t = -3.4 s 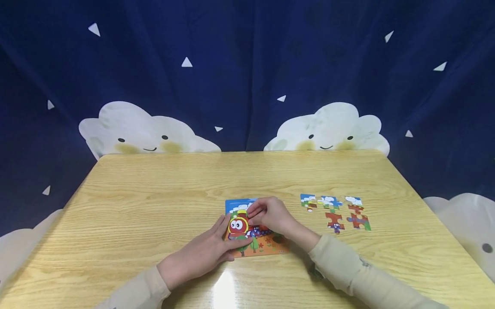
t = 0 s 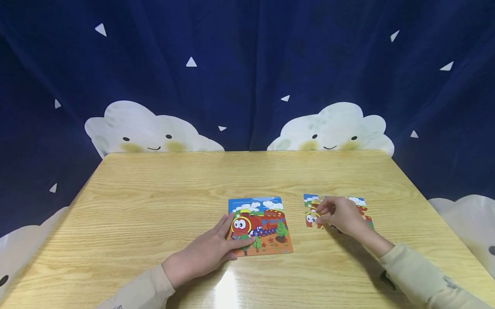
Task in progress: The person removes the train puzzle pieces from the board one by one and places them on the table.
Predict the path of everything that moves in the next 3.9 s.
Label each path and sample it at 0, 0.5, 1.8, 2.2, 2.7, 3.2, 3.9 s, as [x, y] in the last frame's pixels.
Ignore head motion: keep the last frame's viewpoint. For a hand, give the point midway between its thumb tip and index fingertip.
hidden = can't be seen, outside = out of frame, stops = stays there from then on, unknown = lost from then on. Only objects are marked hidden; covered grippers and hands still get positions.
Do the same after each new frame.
corner puzzle piece with tree and brown soil: [279, 237] [279, 237] [280, 237] [279, 236] [280, 236] [314, 237] [363, 243]
right hand: [319, 217] [317, 215] [283, 237] [282, 236] [283, 232] [315, 232] [365, 240]

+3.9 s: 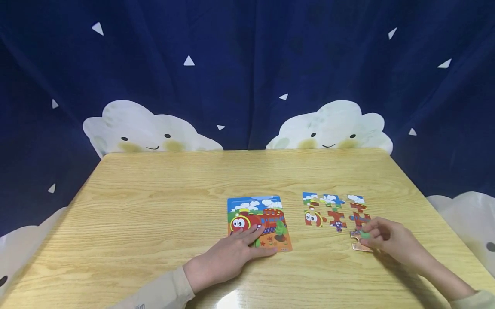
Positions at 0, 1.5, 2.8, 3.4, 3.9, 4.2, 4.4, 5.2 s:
edge puzzle piece with slim tree and wheels: [258, 240] [258, 240] [258, 240] [257, 239] [264, 234] [279, 235] [294, 234] [337, 237]
left hand: [263, 250] [265, 249] [251, 256] stops
right hand: [364, 237] [371, 237] [270, 230] [264, 236] [269, 233] [284, 231] [300, 230] [343, 234]

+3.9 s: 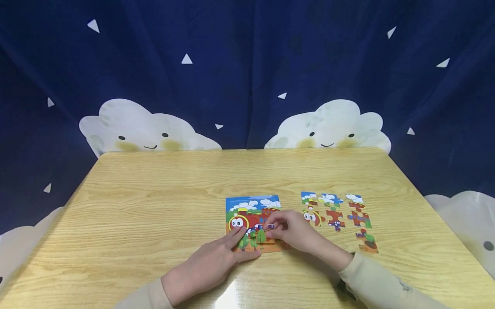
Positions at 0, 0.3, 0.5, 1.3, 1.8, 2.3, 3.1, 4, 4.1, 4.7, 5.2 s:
edge puzzle piece with slim tree and wheels: [262, 234] [278, 234] [293, 233] [336, 237] [336, 239] [336, 239] hidden [338, 240] stops
corner puzzle piece with round green bush: [243, 241] [243, 241] [243, 241] [243, 241] [243, 241] [243, 241] [243, 241] [239, 240] [239, 238] [240, 239] [256, 234]
left hand: [251, 256] [250, 255] [250, 255] [250, 255] [250, 255] [250, 254] [246, 254] [241, 257] stops
right hand: [267, 233] [283, 231] [298, 230] [342, 234] [343, 236] [342, 234] [284, 224] [247, 229] [247, 229] [242, 233] [257, 226]

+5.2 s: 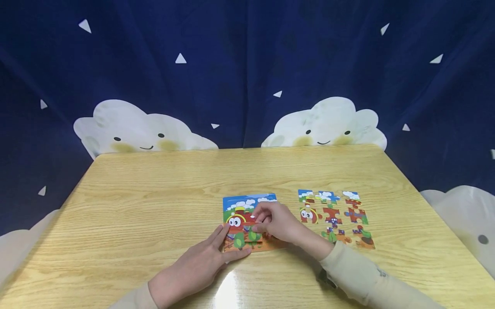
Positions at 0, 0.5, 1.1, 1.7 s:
corner puzzle piece with round green bush: [253, 233] [283, 228] [311, 231] [311, 233]
right hand: [254, 224] [286, 220] [313, 226] [314, 227]

